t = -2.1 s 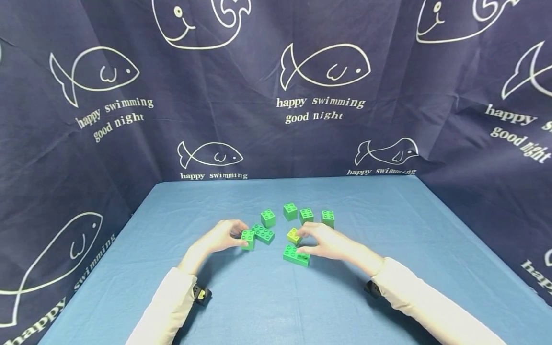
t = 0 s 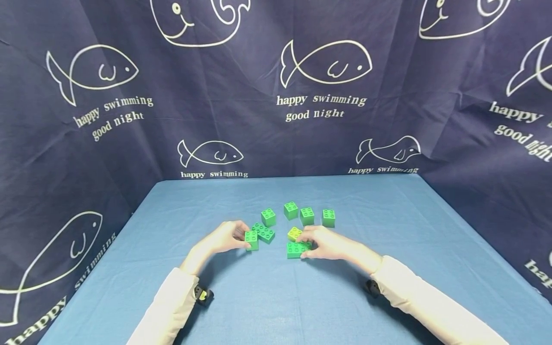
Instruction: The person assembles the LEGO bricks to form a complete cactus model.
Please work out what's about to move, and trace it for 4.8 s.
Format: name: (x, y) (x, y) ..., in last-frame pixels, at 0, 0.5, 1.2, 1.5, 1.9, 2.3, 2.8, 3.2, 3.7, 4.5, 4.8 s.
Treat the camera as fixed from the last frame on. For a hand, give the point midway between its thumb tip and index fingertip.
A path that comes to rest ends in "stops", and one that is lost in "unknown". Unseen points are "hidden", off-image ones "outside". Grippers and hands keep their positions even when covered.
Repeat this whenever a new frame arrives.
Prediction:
small square green brick: (251, 240) (257, 242) (265, 241) (270, 241) (276, 242) (285, 244) (289, 247) (291, 248) stops
long green brick: (299, 250) (303, 243) (310, 233) (313, 231) (316, 229) (317, 230) (314, 233) (309, 236) (302, 237) (298, 239) (297, 239)
left hand: (254, 241) (261, 242) (268, 242) (273, 241) (280, 241) (288, 245) (292, 246) stops
right hand: (304, 251) (308, 243) (315, 234) (318, 232) (321, 230) (322, 231) (318, 235) (314, 238) (307, 239) (301, 240) (301, 240)

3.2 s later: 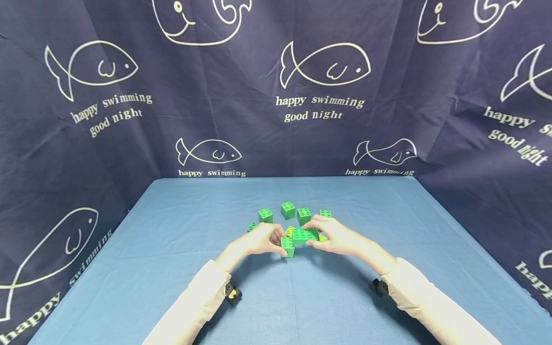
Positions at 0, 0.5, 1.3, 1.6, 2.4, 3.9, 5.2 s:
long green brick: (305, 236) (299, 237) (294, 238) stops
left hand: (290, 247) (290, 248) (287, 248) (287, 248) (287, 248) (285, 247) (295, 228)
right hand: (310, 237) (304, 238) (298, 240) stops

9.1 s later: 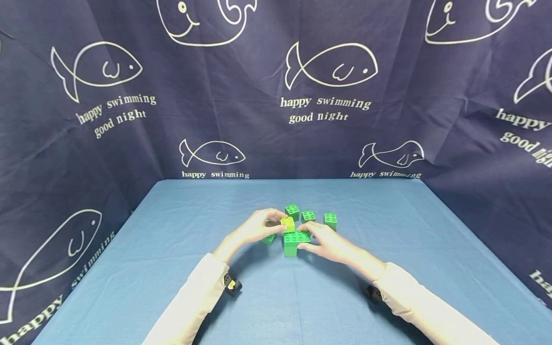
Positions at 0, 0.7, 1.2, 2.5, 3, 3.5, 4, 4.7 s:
left hand: (292, 224) (296, 230) stops

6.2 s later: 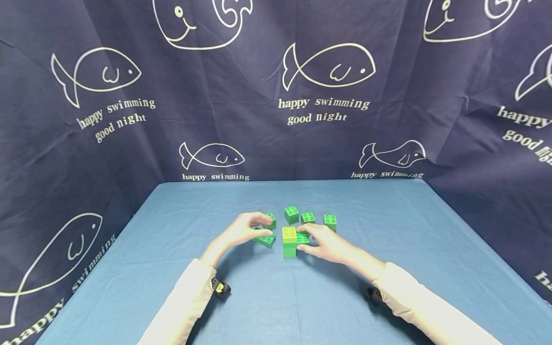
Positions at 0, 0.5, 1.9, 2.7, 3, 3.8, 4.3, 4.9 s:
long green brick: (267, 240) (267, 240) (263, 238) (263, 238) (263, 236) (265, 231) (266, 227) (266, 223)
left hand: (277, 228) (272, 231) (268, 239) (267, 238) (268, 236) (272, 229) (272, 227) (274, 222)

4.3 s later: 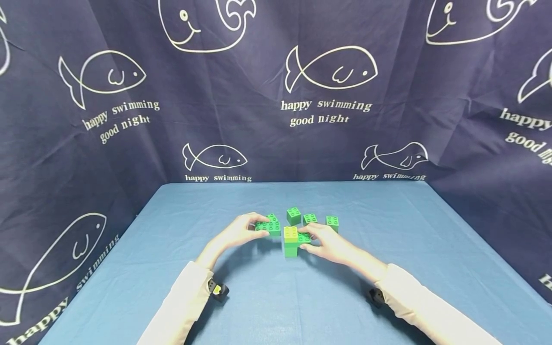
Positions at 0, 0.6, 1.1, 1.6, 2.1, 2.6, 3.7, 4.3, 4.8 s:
long green brick: (268, 228) (269, 224) (272, 223) (278, 225) (281, 226) stops
left hand: (274, 228) (276, 223) (279, 223) (284, 225) (287, 226) stops

